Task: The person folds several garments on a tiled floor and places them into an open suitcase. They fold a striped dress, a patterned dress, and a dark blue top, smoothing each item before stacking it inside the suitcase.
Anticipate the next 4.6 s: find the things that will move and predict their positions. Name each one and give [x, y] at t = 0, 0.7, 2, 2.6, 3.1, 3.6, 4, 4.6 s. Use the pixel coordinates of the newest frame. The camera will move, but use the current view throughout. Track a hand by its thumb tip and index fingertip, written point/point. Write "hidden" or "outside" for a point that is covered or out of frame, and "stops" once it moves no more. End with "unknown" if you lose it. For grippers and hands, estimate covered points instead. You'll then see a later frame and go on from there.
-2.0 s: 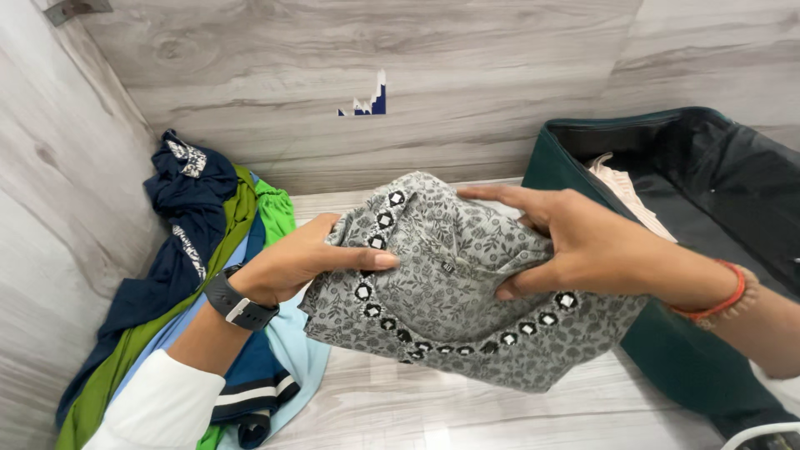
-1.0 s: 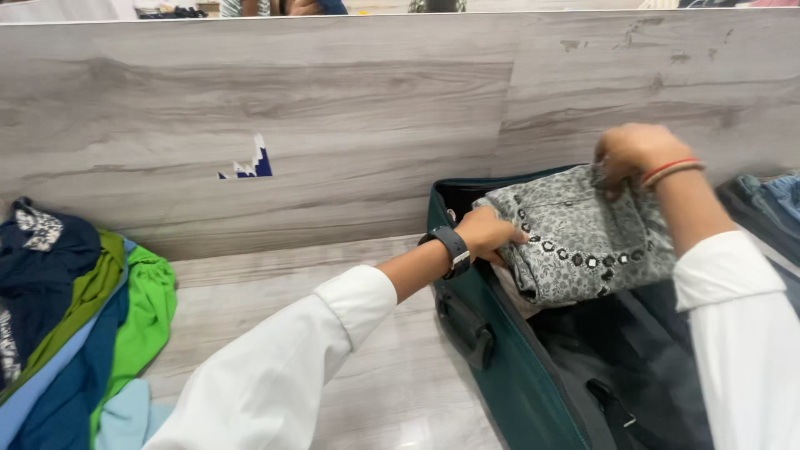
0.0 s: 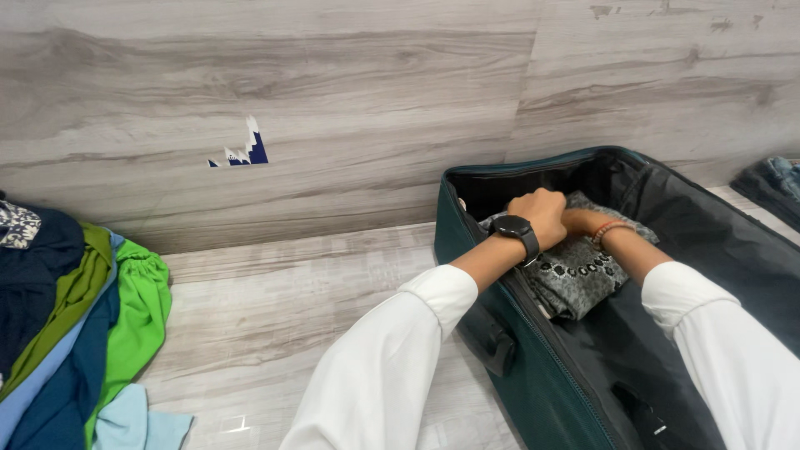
grey floral patterned dress: [578, 260] [217, 287] stops
navy blue top with patterned trim: [28, 281] [28, 281] [28, 281] outside outside [305, 273] [373, 248] [322, 326]
left hand: [562, 224]/[556, 214] [289, 425]/[266, 424] [11, 281]/outside [40, 289]/outside [29, 316]/[26, 308] [140, 428]/[76, 315] [155, 416]/[163, 348] [189, 378]/[167, 301]
right hand: [541, 227]/[558, 216] [435, 238]/[439, 193] [193, 337]/[193, 334] [191, 339]/[190, 336] [176, 389]/[166, 342] [316, 180]/[290, 181] [236, 284]/[274, 261] [252, 307]/[249, 259]

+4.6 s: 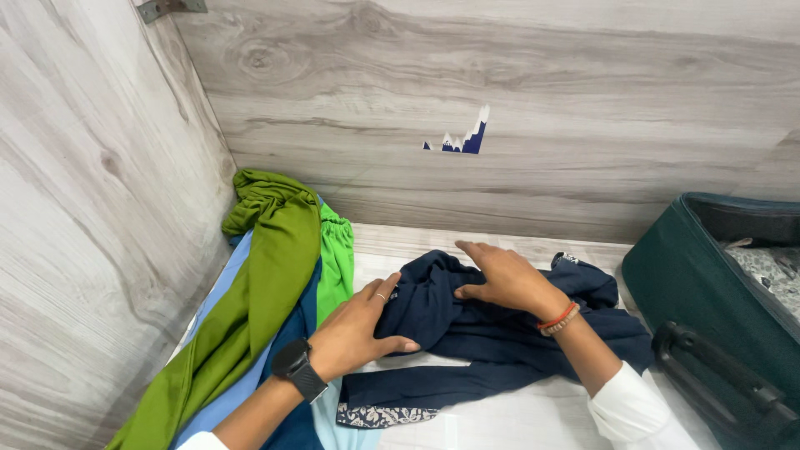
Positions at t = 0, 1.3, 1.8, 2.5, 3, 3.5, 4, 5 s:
navy blue top with patterned trim: [500, 331] [433, 319] [415, 317] [415, 336] [462, 327] [699, 404] [403, 374] [438, 336]
left hand: [414, 352]/[392, 273] [339, 283]/[328, 241] [268, 209]/[262, 204] [308, 269]/[330, 216] [392, 310]/[367, 293] outside outside/[217, 447] [390, 259]/[367, 230]
right hand: [458, 296]/[457, 248] [530, 226]/[535, 212] [527, 329]/[505, 287] [545, 266]/[536, 250] [681, 178]/[641, 169] outside [363, 311]/[348, 234] [444, 285]/[453, 251]

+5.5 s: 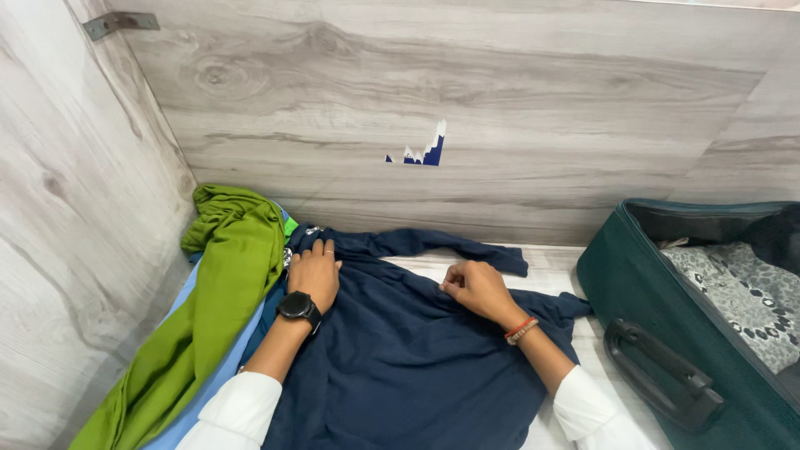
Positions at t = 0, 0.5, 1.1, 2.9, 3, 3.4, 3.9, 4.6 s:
navy blue top with patterned trim: [406, 350] [424, 355] [427, 353] [359, 303] [367, 297] [390, 348] [383, 338] [383, 338]
left hand: [339, 265]/[327, 244] [401, 299]/[404, 258] [403, 282]/[399, 266] unknown
right hand: [439, 283]/[445, 280] [446, 264]/[454, 270] [502, 279]/[514, 265] [743, 205]/[757, 205] [685, 186]/[706, 180] [486, 262]/[499, 225] [486, 268]/[489, 247] outside/[433, 412]

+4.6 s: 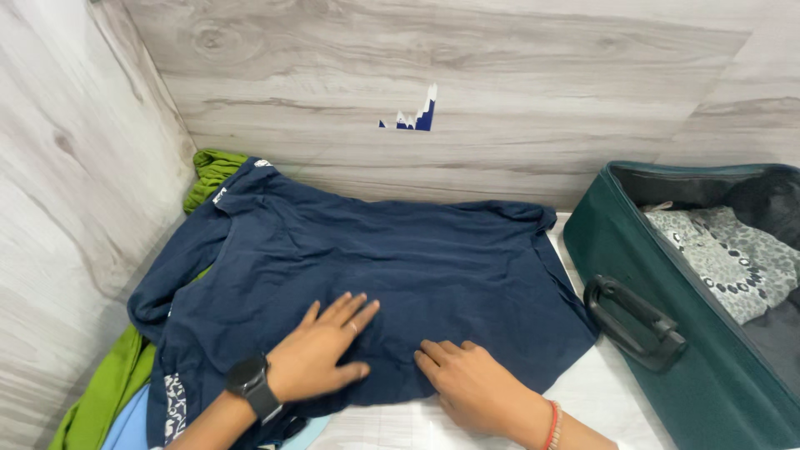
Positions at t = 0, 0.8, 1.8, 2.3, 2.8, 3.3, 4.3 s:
navy blue top with patterned trim: [369, 294] [363, 295] [369, 271] [348, 263] [346, 280] stops
left hand: [352, 367]/[365, 303] [196, 409]/[199, 381] [267, 251]/[254, 223] [288, 295]/[277, 226] [151, 429]/[154, 419] [221, 283]/[185, 270] [279, 348]/[274, 329]
right hand: [444, 395]/[421, 355] [635, 316]/[634, 318] [542, 258]/[543, 247] [445, 292]/[448, 257] [447, 300]/[450, 264] [447, 298]/[449, 263] [437, 338]/[444, 326]

